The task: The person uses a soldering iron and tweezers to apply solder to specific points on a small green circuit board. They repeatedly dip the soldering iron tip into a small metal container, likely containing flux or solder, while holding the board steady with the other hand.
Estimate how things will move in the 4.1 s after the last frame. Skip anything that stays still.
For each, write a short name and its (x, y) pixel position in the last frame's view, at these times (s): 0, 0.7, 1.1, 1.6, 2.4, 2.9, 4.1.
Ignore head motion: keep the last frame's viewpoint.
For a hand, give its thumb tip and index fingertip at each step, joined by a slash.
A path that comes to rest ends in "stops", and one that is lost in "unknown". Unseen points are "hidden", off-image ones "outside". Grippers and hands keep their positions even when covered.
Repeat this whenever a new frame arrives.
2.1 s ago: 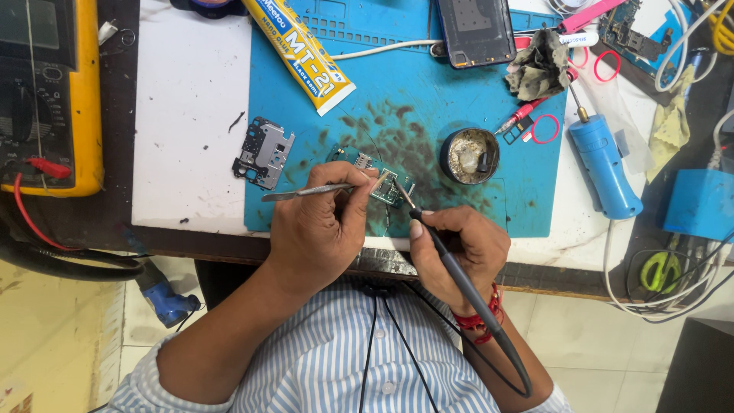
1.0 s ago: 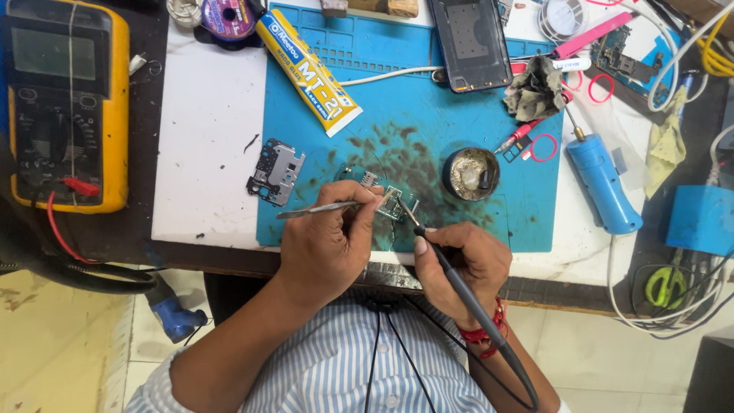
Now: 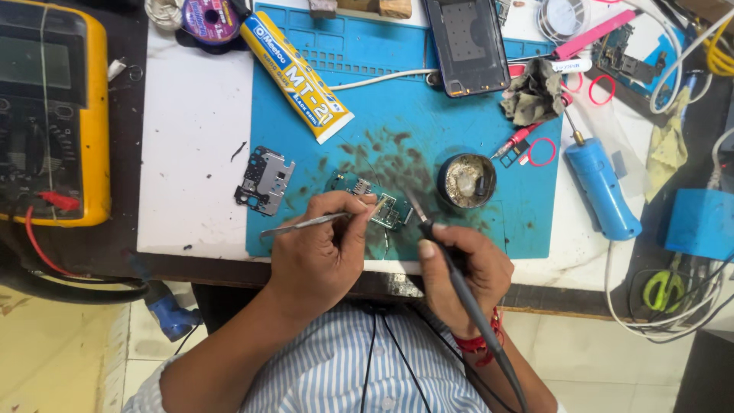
small green circuit board: (372, 200) (372, 200) (372, 200) (372, 200) (371, 197) (370, 196) (380, 182)
right hand: (429, 240)/(441, 227) (442, 239)/(453, 228) (419, 239)/(432, 240) (414, 239)/(427, 237) (414, 238)/(427, 238) (431, 234)/(437, 221) (422, 237)/(437, 231)

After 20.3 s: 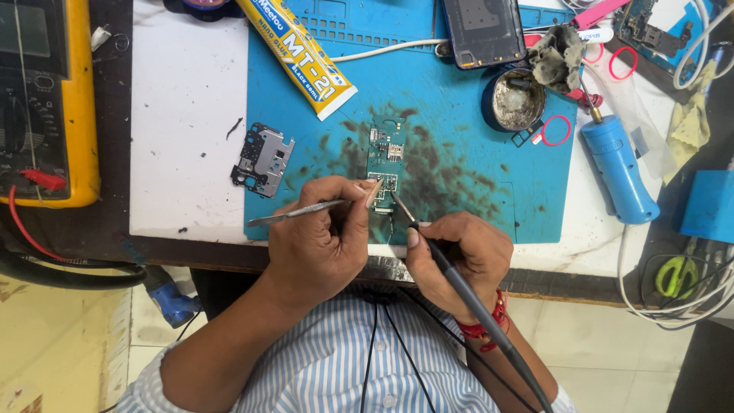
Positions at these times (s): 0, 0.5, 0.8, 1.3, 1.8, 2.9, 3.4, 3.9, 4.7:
right hand: (413, 231)/(429, 232) (410, 233)/(423, 230) (410, 231)/(425, 230) (416, 229)/(430, 231) (414, 229)/(430, 231) (412, 231)/(424, 228) (412, 230)/(428, 229) (412, 229)/(425, 228) (422, 221)/(442, 220)

